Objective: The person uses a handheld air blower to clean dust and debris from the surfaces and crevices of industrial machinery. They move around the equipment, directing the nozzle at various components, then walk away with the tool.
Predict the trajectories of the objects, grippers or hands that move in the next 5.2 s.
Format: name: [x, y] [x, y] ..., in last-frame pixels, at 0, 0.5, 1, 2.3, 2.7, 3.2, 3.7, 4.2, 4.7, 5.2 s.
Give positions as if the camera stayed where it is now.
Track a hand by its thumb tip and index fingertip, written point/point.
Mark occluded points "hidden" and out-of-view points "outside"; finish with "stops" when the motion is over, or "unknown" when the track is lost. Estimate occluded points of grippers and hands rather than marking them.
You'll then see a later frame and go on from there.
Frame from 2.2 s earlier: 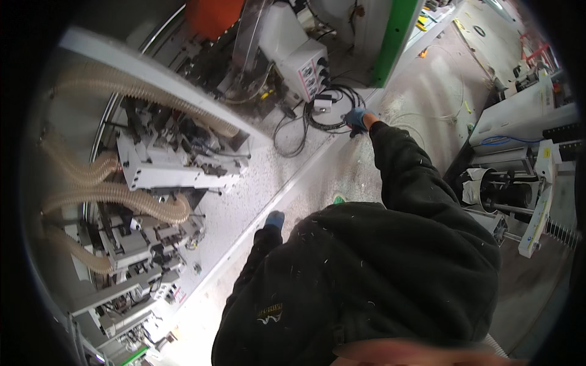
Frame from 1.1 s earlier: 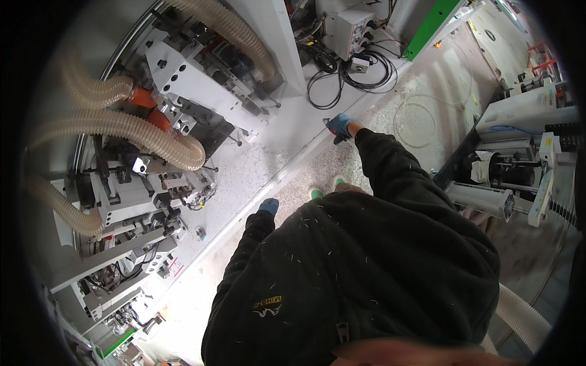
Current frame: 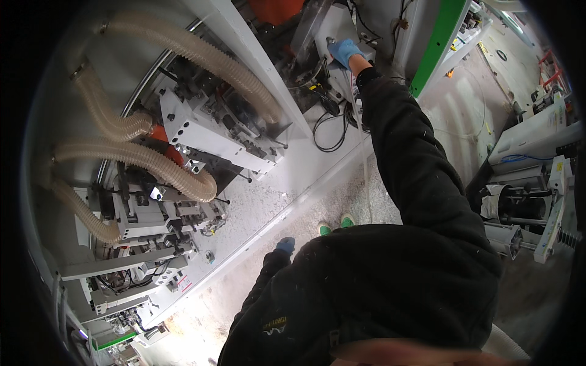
air blow gun with orange trigger: [334, 49] [329, 108] [331, 198] [221, 204] [190, 174] [148, 219] [150, 214] [157, 88] [161, 74] [103, 176]
left hand: [295, 237]/[294, 237] [296, 230]/[295, 232] [299, 237]/[297, 238] [256, 271]/[257, 271] [255, 261]/[257, 259] [227, 291]/[225, 288] [223, 273]/[225, 270] [228, 281]/[227, 279] [231, 272]/[233, 272] [231, 269]/[232, 267]
right hand: [329, 59]/[331, 58] [332, 116]/[332, 112] [337, 208]/[335, 198] [204, 193]/[224, 197] [188, 173]/[192, 171] [141, 221]/[153, 216] [150, 217]/[156, 215] [154, 92]/[161, 88] [152, 80]/[160, 79] [97, 179]/[104, 174]

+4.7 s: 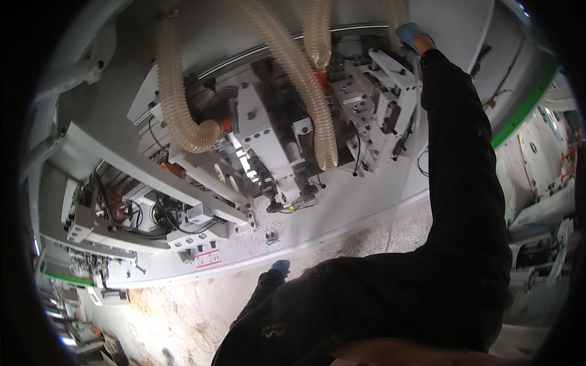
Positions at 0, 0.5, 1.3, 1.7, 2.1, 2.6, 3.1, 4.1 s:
air blow gun with orange trigger: [400, 38] [282, 52] [135, 123] [159, 116] [207, 168] [245, 207] [258, 244] [336, 226]
left hand: [288, 264]/[289, 265] [289, 260]/[289, 259] [229, 278]/[228, 275] [243, 285]/[241, 283] [256, 285]/[256, 286] [243, 280]/[244, 280] [219, 278]/[220, 280] [241, 285]/[242, 284]
right hand: [388, 35]/[393, 40] [273, 48]/[282, 54] [121, 123]/[141, 121] [159, 132]/[173, 129] [208, 173]/[216, 178] [244, 204]/[250, 204] [255, 255]/[259, 243] [335, 226]/[338, 233]

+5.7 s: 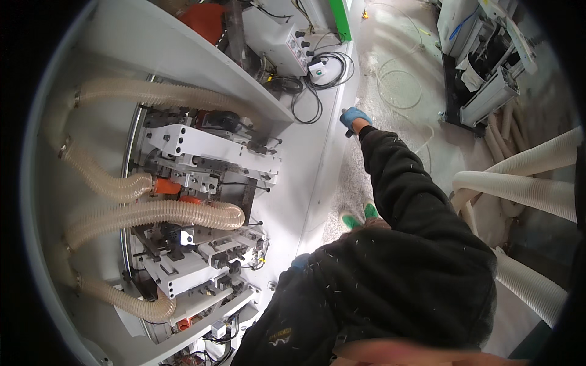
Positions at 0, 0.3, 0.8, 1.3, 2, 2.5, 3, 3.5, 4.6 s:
air blow gun with orange trigger: [346, 120] [365, 138] [358, 56] [346, 37] [306, 30] [267, 4] outside outside outside
left hand: [312, 258]/[310, 259] [306, 239]/[307, 245] [314, 203]/[315, 202] [329, 203]/[326, 201] [330, 187]/[330, 190] [325, 180]/[325, 184] [334, 199]/[331, 199] [338, 203]/[332, 204] [245, 63]/[213, 62]
right hand: [343, 115]/[346, 121] [358, 129]/[371, 139] [353, 51]/[361, 61] [343, 32]/[347, 37] [305, 27]/[312, 34] [263, 3]/[271, 9] outside outside outside

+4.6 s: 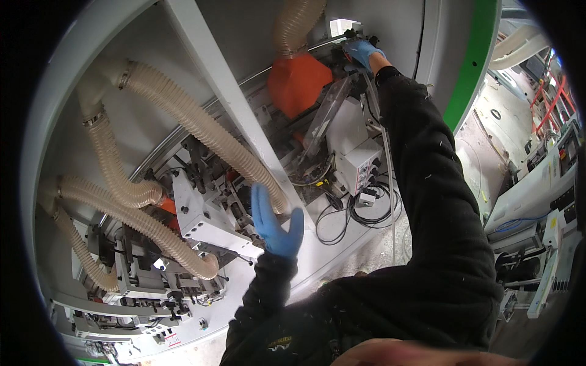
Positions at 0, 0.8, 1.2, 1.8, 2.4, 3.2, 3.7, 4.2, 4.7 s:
air blow gun with orange trigger: [348, 54] [343, 49] [338, 38] [351, 51] [392, 50] [349, 53] [356, 63] [356, 60] [337, 86]
left hand: [294, 210]/[265, 189] [268, 144]/[236, 138] [267, 144]/[235, 138] [269, 143]/[237, 135] [268, 145]/[235, 141] [267, 143]/[237, 135] [267, 141]/[241, 130] [266, 143]/[242, 128] [271, 143]/[242, 125]
right hand: [345, 49]/[347, 56] [337, 41]/[340, 42] [331, 32]/[338, 39] [346, 49]/[353, 54] [390, 43]/[395, 50] [347, 45]/[352, 48] [356, 62]/[361, 63] [355, 62]/[356, 63] [338, 87]/[340, 85]

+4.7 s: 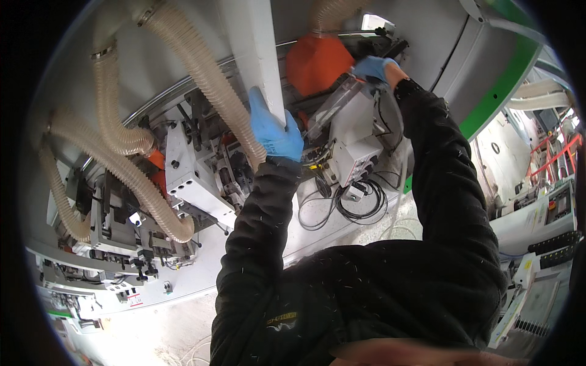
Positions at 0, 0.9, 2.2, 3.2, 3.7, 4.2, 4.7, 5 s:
air blow gun with orange trigger: [358, 76] [286, 26] [317, 55] [309, 90] [296, 62] [307, 58] [316, 149] [372, 143]
left hand: [285, 113]/[260, 88] [283, 114]/[263, 89] [289, 115]/[257, 93] [273, 143]/[250, 123] [254, 177]/[233, 163] [246, 190]/[229, 176] [261, 190]/[251, 174] [262, 198]/[255, 181]
right hand: [360, 77]/[361, 76] [285, 37]/[283, 24] [320, 54]/[316, 62] [308, 84]/[318, 88] [293, 64]/[302, 68] [306, 67]/[309, 66] [321, 158]/[324, 158] [369, 150]/[372, 147]

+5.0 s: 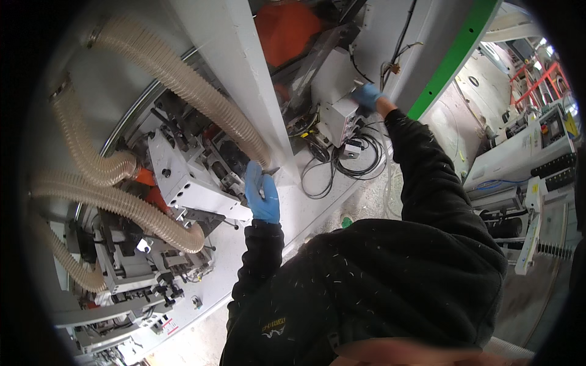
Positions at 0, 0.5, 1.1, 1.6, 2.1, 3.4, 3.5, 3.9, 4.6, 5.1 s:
air blow gun with orange trigger: [358, 96] [384, 151] [392, 175] [359, 208] [344, 182] [215, 270] [222, 263] [231, 241] [228, 202] hidden
left hand: [266, 179]/[254, 163] [279, 184]/[268, 170] [286, 199]/[278, 190] [296, 208]/[286, 203] [274, 237]/[265, 231] [232, 341]/[236, 342] [229, 349]/[234, 351] [223, 343]/[226, 344] [235, 345]/[239, 345] [237, 342]/[240, 342]
right hand: [358, 104]/[359, 100] [384, 149]/[387, 149] [388, 169]/[391, 176] [357, 214]/[364, 211] [344, 192]/[345, 180] [210, 265]/[219, 273] [217, 258]/[224, 266] [227, 235]/[232, 239] [221, 201]/[226, 199] unknown

